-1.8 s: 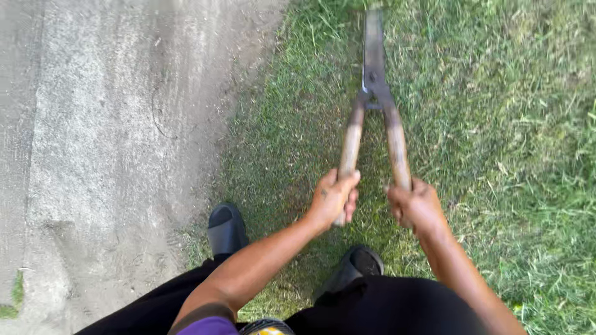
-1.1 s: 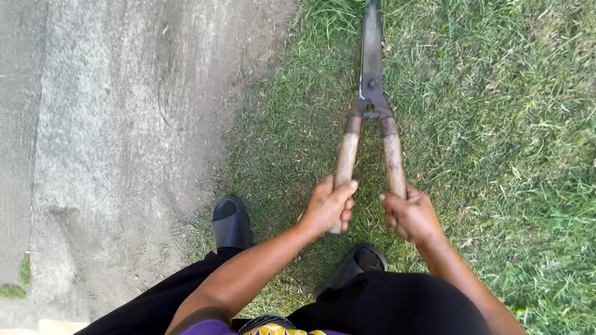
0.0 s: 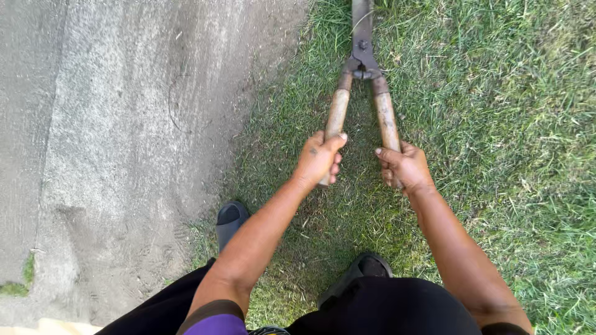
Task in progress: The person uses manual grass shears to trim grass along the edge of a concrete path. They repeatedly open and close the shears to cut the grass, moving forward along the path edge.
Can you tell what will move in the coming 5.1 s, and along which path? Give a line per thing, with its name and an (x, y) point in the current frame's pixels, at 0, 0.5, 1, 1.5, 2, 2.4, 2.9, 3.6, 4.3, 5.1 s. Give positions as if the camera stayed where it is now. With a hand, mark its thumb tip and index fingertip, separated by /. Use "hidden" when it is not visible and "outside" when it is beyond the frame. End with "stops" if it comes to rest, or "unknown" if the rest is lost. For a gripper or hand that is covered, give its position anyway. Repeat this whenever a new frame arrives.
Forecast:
wooden-handled grass shears: (363, 62) (374, 86) (397, 90) (380, 58) (376, 39) (367, 88) (456, 126) (375, 123) (344, 112) (342, 83)
left hand: (344, 136)/(338, 140) (320, 160)/(318, 164) (361, 177)/(357, 178) (363, 142)/(359, 146) (358, 121)/(351, 127) (353, 167)/(347, 171) (392, 208)/(383, 201) (339, 214)/(334, 216) (307, 198)/(302, 205) (303, 158)/(299, 168)
right hand: (379, 148)/(383, 146) (401, 181)/(408, 172) (398, 194)/(404, 195) (391, 156)/(397, 156) (386, 133)/(391, 135) (383, 182)/(388, 181) (423, 229)/(427, 231) (422, 227)/(426, 220) (407, 208)/(409, 209) (379, 176)/(380, 175)

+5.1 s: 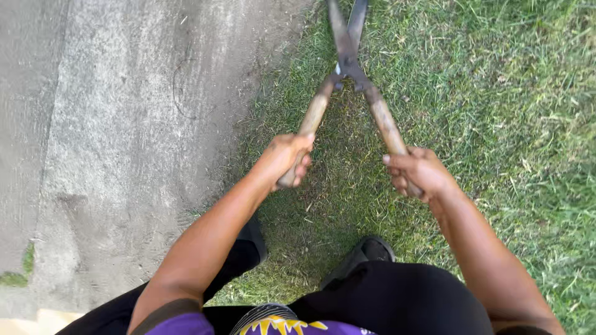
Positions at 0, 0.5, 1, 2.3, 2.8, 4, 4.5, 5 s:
wooden-handled grass shears: (348, 71) (373, 91) (392, 73) (381, 90) (389, 84) (424, 27) (400, 28) (561, 183)
left hand: (311, 144)/(307, 153) (332, 164)/(328, 169) (364, 151)/(355, 156) (355, 157)/(357, 171) (360, 156)/(362, 168) (361, 129)/(362, 136) (369, 115)/(361, 124) (463, 205)/(447, 191)
right hand: (385, 161)/(385, 160) (390, 185)/(393, 183) (381, 170)/(386, 172) (397, 176)/(405, 182) (399, 168)/(404, 168) (427, 155)/(452, 159) (416, 134)/(438, 136) (477, 250)/(476, 260)

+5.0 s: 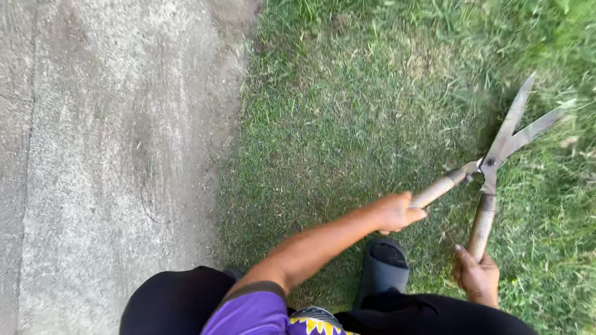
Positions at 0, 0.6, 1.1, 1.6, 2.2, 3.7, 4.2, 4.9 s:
wooden-handled grass shears: (487, 167) (367, 99) (375, 78) (383, 79) (367, 68) (403, 84) (399, 70) (406, 84)
left hand: (423, 211)/(409, 203) (348, 170)/(347, 174) (352, 151)/(352, 157) (360, 153)/(359, 158) (354, 140)/(353, 146) (384, 157)/(379, 163) (380, 135)/(375, 144) (370, 152)/(368, 154)
right hand: (455, 242)/(459, 250) (411, 167)/(412, 174) (420, 152)/(420, 154) (413, 154)/(413, 158) (393, 146)/(394, 148) (418, 168)/(417, 171) (411, 153)/(411, 156) (426, 172)/(424, 168)

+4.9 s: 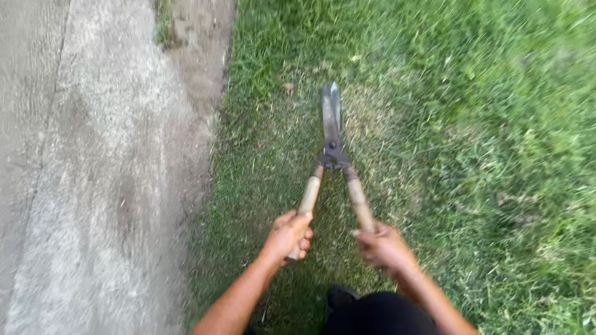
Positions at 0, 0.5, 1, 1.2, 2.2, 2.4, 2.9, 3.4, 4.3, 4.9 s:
wooden-handled grass shears: (332, 155) (341, 147) (343, 139) (342, 154) (347, 139) (353, 153) (348, 136) (348, 114) (458, 209) (371, 149)
left hand: (305, 215)/(306, 216) (317, 217)/(313, 218) (331, 203)/(328, 206) (322, 218)/(321, 218) (333, 204)/(329, 205) (321, 220)/(317, 221) (335, 197)/(330, 202) (334, 175)/(331, 175) (396, 254)/(392, 242) (332, 215)/(333, 208)
right hand: (356, 232)/(358, 228) (356, 232)/(363, 236) (354, 216)/(360, 219) (355, 231)/(361, 233) (356, 216)/(359, 215) (362, 236)/(368, 235) (359, 207)/(363, 210) (372, 184)/(377, 183) (428, 287)/(431, 296) (398, 225)/(395, 227)

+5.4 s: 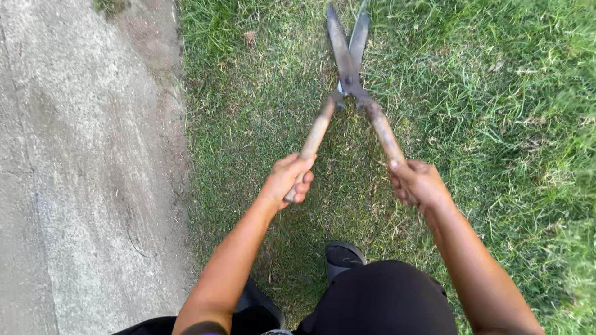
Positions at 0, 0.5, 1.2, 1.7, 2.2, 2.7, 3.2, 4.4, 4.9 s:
wooden-handled grass shears: (349, 88) (345, 88) (344, 72) (335, 63) (339, 83) (348, 108) (358, 102) (361, 58) (380, 85)
left hand: (314, 157)/(317, 156) (310, 159)/(314, 154) (323, 150)/(323, 149) (307, 133)/(309, 132) (315, 161)/(315, 160) (311, 185)/(310, 181) (317, 180)/(320, 172) (338, 130)/(337, 132) (342, 159)/(339, 157)
right hand: (389, 159)/(388, 167) (390, 158)/(388, 162) (367, 156)/(368, 164) (371, 134)/(372, 145) (354, 170)/(358, 178) (368, 193)/(371, 201) (382, 188)/(386, 193) (370, 139)/(373, 153) (390, 171)/(384, 180)

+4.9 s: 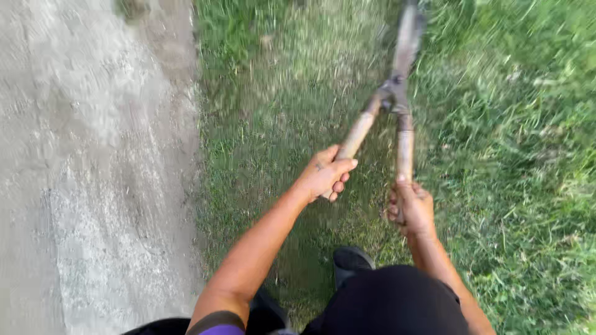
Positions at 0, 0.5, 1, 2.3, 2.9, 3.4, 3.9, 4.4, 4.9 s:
wooden-handled grass shears: (396, 90) (351, 93) (347, 98) (351, 83) (205, 70) (200, 152) (193, 129) (190, 136) (191, 125)
left hand: (355, 163)/(352, 160) (328, 170)/(330, 167) (330, 168)/(330, 168) (326, 160)/(325, 161) (196, 138)/(196, 137) (167, 218)/(173, 208) (179, 197)/(184, 196) (171, 197)/(176, 196) (162, 186)/(171, 180)
right hand: (402, 177)/(394, 185) (380, 175)/(380, 181) (371, 173)/(370, 182) (385, 162)/(384, 168) (258, 150)/(267, 150) (238, 209)/(244, 217) (210, 195)/(216, 209) (211, 194)/(215, 204) (215, 187)/(225, 195)

